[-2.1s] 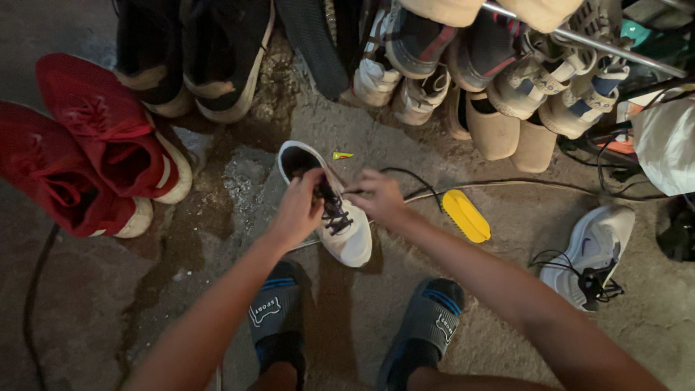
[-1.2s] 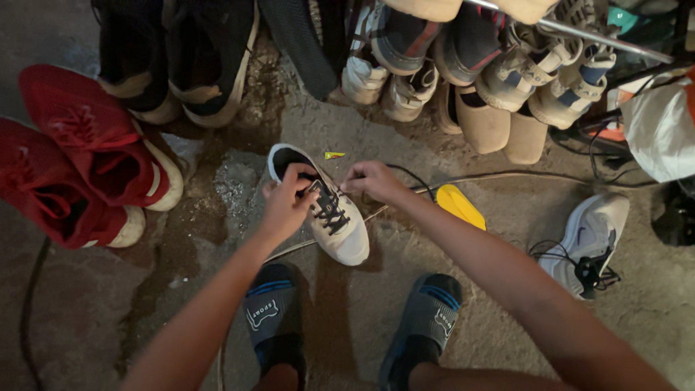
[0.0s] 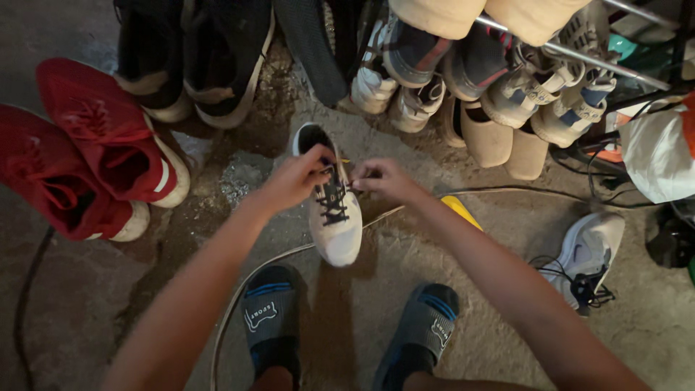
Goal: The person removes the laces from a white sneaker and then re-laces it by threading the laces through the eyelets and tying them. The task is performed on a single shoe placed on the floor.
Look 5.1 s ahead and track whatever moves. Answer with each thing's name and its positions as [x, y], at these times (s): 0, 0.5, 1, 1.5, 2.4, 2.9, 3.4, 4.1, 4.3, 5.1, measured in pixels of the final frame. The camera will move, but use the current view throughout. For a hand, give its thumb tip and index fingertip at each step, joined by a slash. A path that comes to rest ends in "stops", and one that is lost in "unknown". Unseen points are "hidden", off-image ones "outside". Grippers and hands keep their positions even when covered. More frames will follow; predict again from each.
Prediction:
white sneaker: [330, 200] [325, 187] [325, 190] [328, 191] [329, 192] [329, 189] stops
black shoelace: [333, 200] [331, 190] [331, 191] [345, 183] [339, 193] [333, 193] stops
left hand: [326, 178]/[329, 163] [307, 170]/[315, 148] [310, 189]/[322, 174] [348, 201]/[353, 203] [330, 182]/[319, 159] [323, 182]/[325, 160] [321, 186]/[322, 167] stops
right hand: [357, 186]/[356, 183] [359, 185]/[358, 166] [371, 192]/[376, 194] [369, 152]/[344, 139] [352, 191]/[353, 186] [340, 188]/[344, 184] stops

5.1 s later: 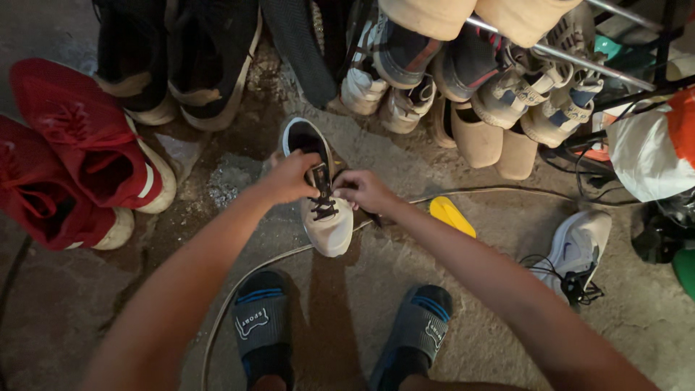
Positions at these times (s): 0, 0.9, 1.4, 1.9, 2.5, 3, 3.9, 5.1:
left hand: [316, 197]/[317, 170] [318, 198]/[319, 165] [319, 202]/[317, 178] [317, 200]/[312, 174] [310, 198]/[307, 177] [317, 198]/[315, 171] [312, 215]/[316, 202] [168, 202]/[164, 191]

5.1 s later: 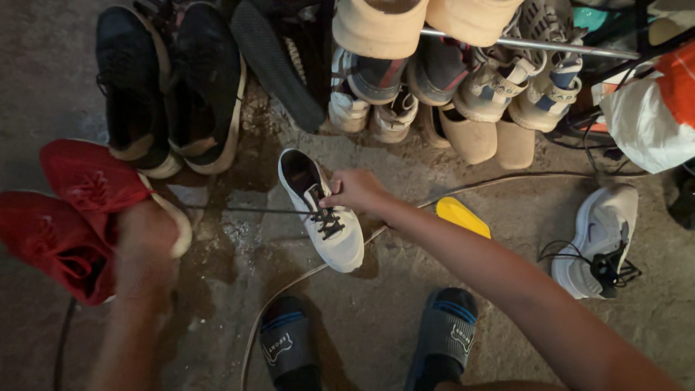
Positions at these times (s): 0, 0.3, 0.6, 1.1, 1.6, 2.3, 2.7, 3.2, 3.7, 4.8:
white sneaker: [323, 213] [322, 214] [322, 214] [321, 212] [320, 211] [319, 213] [319, 212] [317, 214] [309, 224] [309, 224]
left hand: [181, 237]/[177, 228] [228, 214]/[221, 202] [319, 223]/[306, 204] [299, 222]/[296, 215] [273, 219]/[272, 225] [255, 226]/[255, 231] [257, 230]/[250, 223] [254, 215]/[248, 207] [259, 197]/[255, 209] [306, 214]/[299, 208]
right hand: [324, 207]/[338, 194] [347, 185]/[335, 182] [345, 208]/[330, 200] [342, 204]/[335, 200] [340, 205]/[327, 194] [332, 226]/[341, 192] [331, 227]/[340, 193] [328, 225]/[327, 180] [324, 185]/[329, 185] [318, 205]/[309, 196]

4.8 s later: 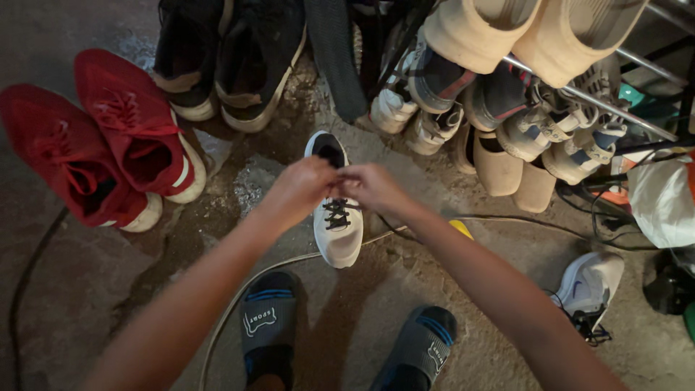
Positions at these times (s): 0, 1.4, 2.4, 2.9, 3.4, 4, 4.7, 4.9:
white sneaker: [336, 206] [332, 201] [328, 202] [329, 199] [328, 197] [328, 197] [345, 208] [353, 206]
left hand: [336, 193]/[331, 185] [322, 201]/[321, 179] [318, 201]/[318, 191] [319, 206]/[318, 199] [317, 203]/[315, 197] [317, 206]/[317, 197] [234, 155]/[238, 146] [198, 146]/[185, 129]
right hand: [344, 189]/[335, 179] [342, 197]/[347, 196] [333, 201]/[334, 198] [333, 201]/[335, 199] [330, 197]/[333, 195] [331, 194]/[335, 194] [361, 193]/[354, 182] [370, 193]/[363, 178]

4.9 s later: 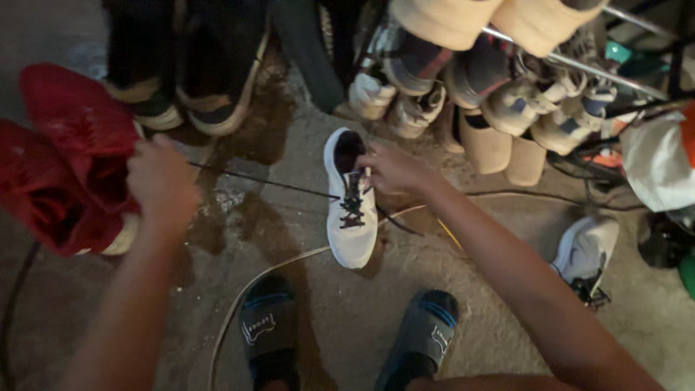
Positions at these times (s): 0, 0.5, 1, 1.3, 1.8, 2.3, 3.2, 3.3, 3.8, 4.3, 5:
white sneaker: [351, 200] [357, 195] [347, 195] [348, 194] [345, 193] [346, 196] [352, 194] [353, 195] [356, 196] [357, 195] [370, 199]
black shoelace: [346, 203] [355, 204] [340, 203] [341, 202] [338, 203] [342, 204] [347, 208] [347, 208] [347, 208] [347, 208] [361, 197]
left hand: [180, 157]/[164, 140] [331, 185]/[328, 184] [301, 176]/[292, 179] [302, 173]/[296, 177] [332, 192]/[327, 182] [328, 188]/[341, 169] [342, 179]/[342, 171] [340, 183]/[340, 177] [334, 195]/[344, 168] [335, 195]/[343, 170] [348, 187]/[343, 196]
right hand: [366, 184]/[358, 170] [369, 179]/[359, 161] [365, 183]/[359, 169] [364, 181]/[358, 169] [356, 192]/[364, 188] [369, 197]/[369, 192] [360, 191]/[361, 168] [361, 191]/[361, 166] [376, 195]/[367, 161] [381, 192]/[366, 167] [406, 192]/[403, 193]

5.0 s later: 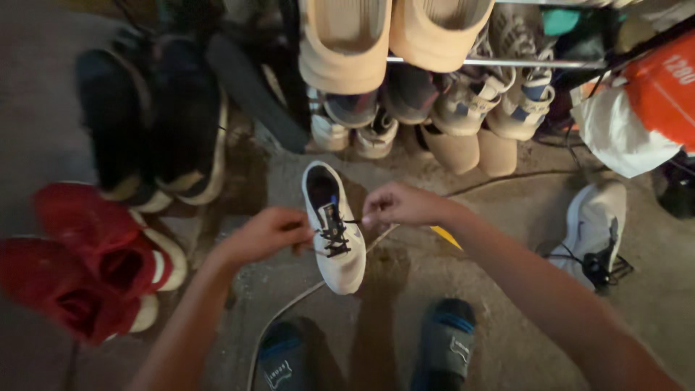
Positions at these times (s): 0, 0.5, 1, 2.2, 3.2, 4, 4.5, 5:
white sneaker: [335, 229] [335, 229] [335, 229] [349, 260] [347, 255] [344, 260] [344, 257] [345, 254]
black shoelace: [335, 235] [361, 243] [379, 300] [347, 258] [346, 256] [346, 263] [340, 257] [338, 257]
left hand: [309, 234]/[308, 243] [360, 206]/[362, 207] [377, 254]/[389, 230] [334, 256]/[323, 256] [326, 260]/[319, 245] [328, 261]/[321, 256] [318, 240]/[313, 239] [316, 239]/[313, 239]
right hand: [367, 224]/[366, 225] [394, 214]/[387, 207] [420, 242]/[403, 223] [344, 240]/[343, 241] [341, 239]/[338, 236] [336, 245]/[337, 239] [324, 248]/[329, 242] [321, 251]/[329, 247]

